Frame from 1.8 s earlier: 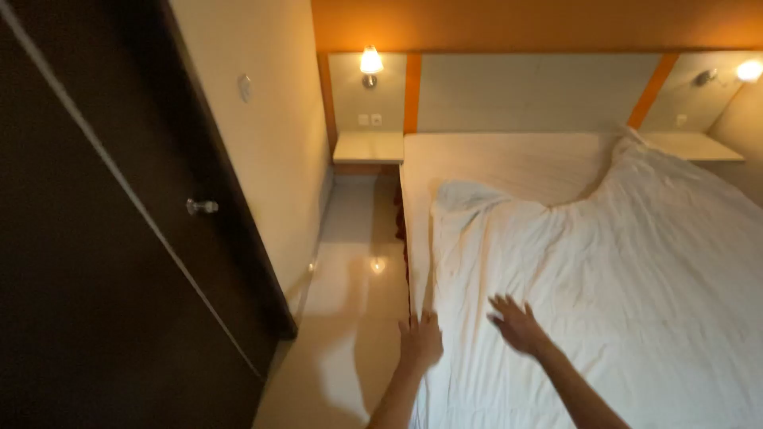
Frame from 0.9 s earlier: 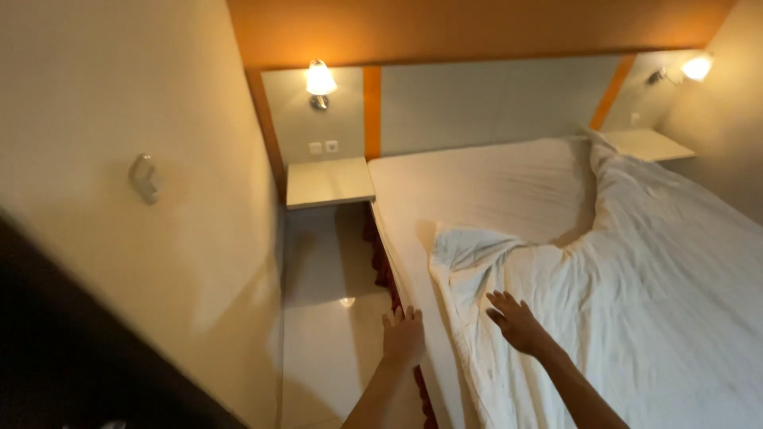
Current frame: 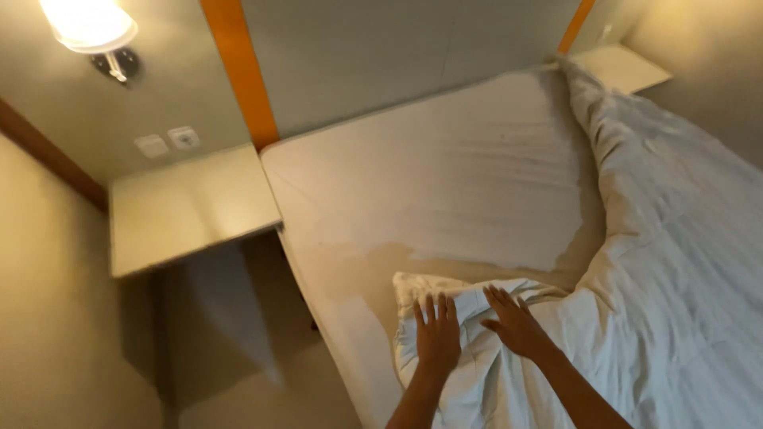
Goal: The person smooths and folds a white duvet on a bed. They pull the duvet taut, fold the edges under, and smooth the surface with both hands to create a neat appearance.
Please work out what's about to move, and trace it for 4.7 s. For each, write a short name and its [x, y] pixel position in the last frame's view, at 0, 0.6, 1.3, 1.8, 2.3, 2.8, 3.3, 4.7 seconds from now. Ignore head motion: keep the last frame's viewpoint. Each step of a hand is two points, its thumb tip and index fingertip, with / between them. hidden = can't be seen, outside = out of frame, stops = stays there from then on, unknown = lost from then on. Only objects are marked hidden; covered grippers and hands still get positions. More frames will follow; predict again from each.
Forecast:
white duvet: [662, 310] [565, 356] [495, 317] [447, 312] [456, 322] [506, 370] [520, 415] [459, 345]
left hand: [452, 327]/[447, 297] [436, 322]/[442, 301] [367, 264]/[369, 242] [328, 276]/[330, 253] [330, 287]/[327, 263] [375, 387]/[389, 363] [373, 377]/[386, 362] [353, 304]/[357, 278]
right hand: [484, 321]/[489, 290] [468, 327]/[459, 299] [401, 261]/[390, 240] [360, 262]/[349, 242] [350, 296]/[358, 267] [384, 400]/[396, 365] [399, 411]/[398, 386] [383, 299]/[381, 275]

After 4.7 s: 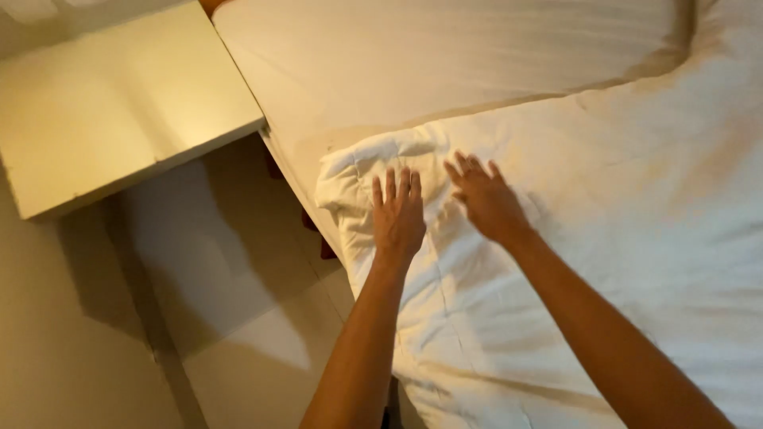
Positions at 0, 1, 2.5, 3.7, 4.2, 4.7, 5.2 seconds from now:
white duvet: [584, 250] [550, 239] [598, 250] [439, 134] [439, 124] [466, 131] [487, 135]
left hand: [410, 208]/[412, 171] [438, 167]/[439, 138] [455, 216]/[439, 184] [336, 61]/[326, 24] [333, 81]/[326, 46] [377, 116]/[357, 94] [380, 154]/[355, 132]
right hand: [454, 198]/[449, 164] [489, 140]/[471, 123] [488, 212]/[479, 173] [370, 27]/outside [351, 57]/[354, 24] [370, 103]/[368, 72] [396, 151]/[392, 120]

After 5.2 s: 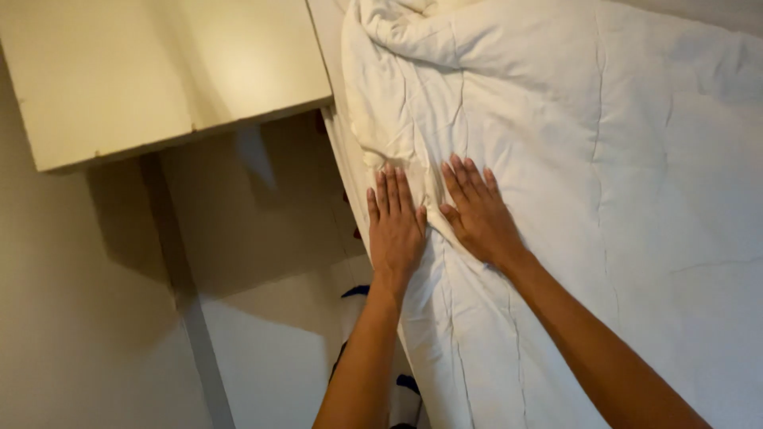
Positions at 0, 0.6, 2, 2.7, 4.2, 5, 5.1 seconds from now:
white duvet: [572, 214] [535, 179] [494, 237] [561, 277] [570, 420] [516, 396] [516, 391]
left hand: [424, 205]/[397, 171] [441, 126]/[432, 72] [332, 149]/[330, 104] [480, 133]/[513, 96] [487, 353]/[513, 329] [540, 301]/[544, 248] [537, 297]/[542, 247]
right hand: [445, 209]/[450, 167] [445, 133]/[467, 77] [350, 163]/[361, 117] [567, 152]/[600, 113] [528, 361]/[552, 332] [544, 281]/[549, 249] [541, 282]/[546, 248]

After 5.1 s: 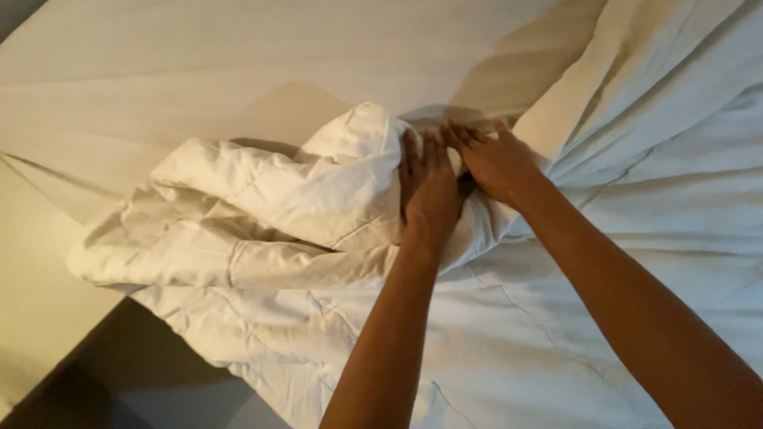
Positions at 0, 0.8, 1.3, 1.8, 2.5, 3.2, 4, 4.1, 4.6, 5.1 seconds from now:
white duvet: [525, 274] [471, 201] [437, 156] [419, 196] [423, 169] [357, 101] [340, 118] [347, 122] [377, 149] [409, 165]

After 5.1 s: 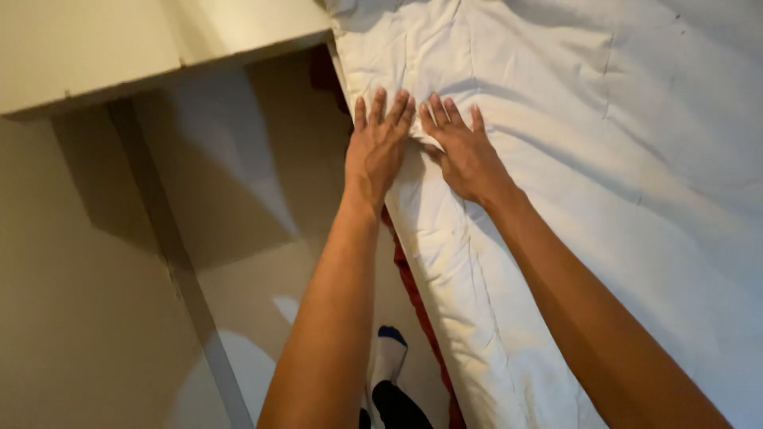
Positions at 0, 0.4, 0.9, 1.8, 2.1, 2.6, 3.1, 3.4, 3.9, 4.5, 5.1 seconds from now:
white duvet: [578, 197] [583, 202] [651, 272] [735, 403] [734, 409] [745, 424] [713, 410] [741, 421] outside outside outside
left hand: [400, 135]/[408, 100] [374, 151]/[389, 110] [528, 258]/[509, 178] [552, 261]/[553, 231] [560, 280]/[552, 241] [557, 289]/[553, 227] [545, 263]/[568, 229] [548, 291]/[558, 255] [581, 390]/[569, 345] outside/[633, 415] outside/[699, 397]
right hand: [428, 153]/[422, 110] [413, 155]/[401, 116] [509, 246]/[545, 174] [582, 273]/[568, 238] [569, 292]/[593, 240] [579, 306]/[618, 233] [592, 265]/[585, 239] [601, 291]/[589, 262] [614, 400]/[611, 353] outside outside

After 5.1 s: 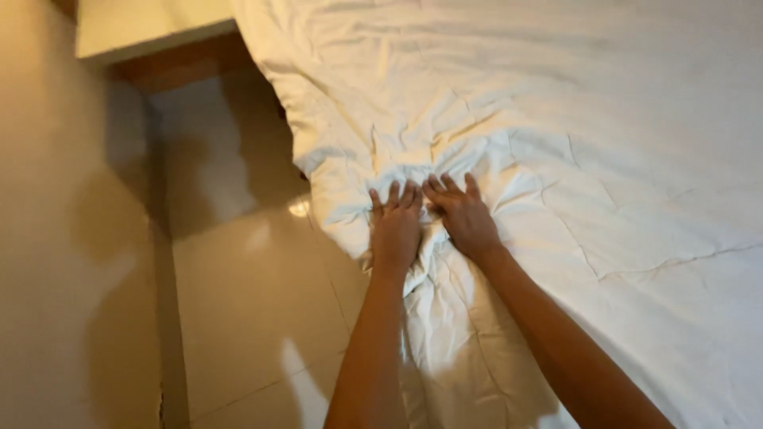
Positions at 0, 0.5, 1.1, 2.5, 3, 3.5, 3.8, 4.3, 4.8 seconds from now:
white duvet: [548, 191] [582, 135] [632, 176] [668, 191] [737, 222] [731, 242] [742, 265] outside outside
left hand: [414, 213]/[417, 187] [426, 224]/[429, 200] [476, 266]/[441, 218] [477, 289]/[474, 267] [518, 347]/[507, 312] [522, 363]/[513, 328] [516, 379]/[518, 344] outside/[585, 390] [567, 426]/[568, 401]
right hand: [439, 210]/[426, 186] [448, 217]/[438, 205] [477, 251]/[484, 199] [492, 290]/[478, 263] [533, 338]/[522, 299] [552, 356]/[542, 323] [561, 385]/[551, 349] outside/[605, 386] outside/[595, 413]

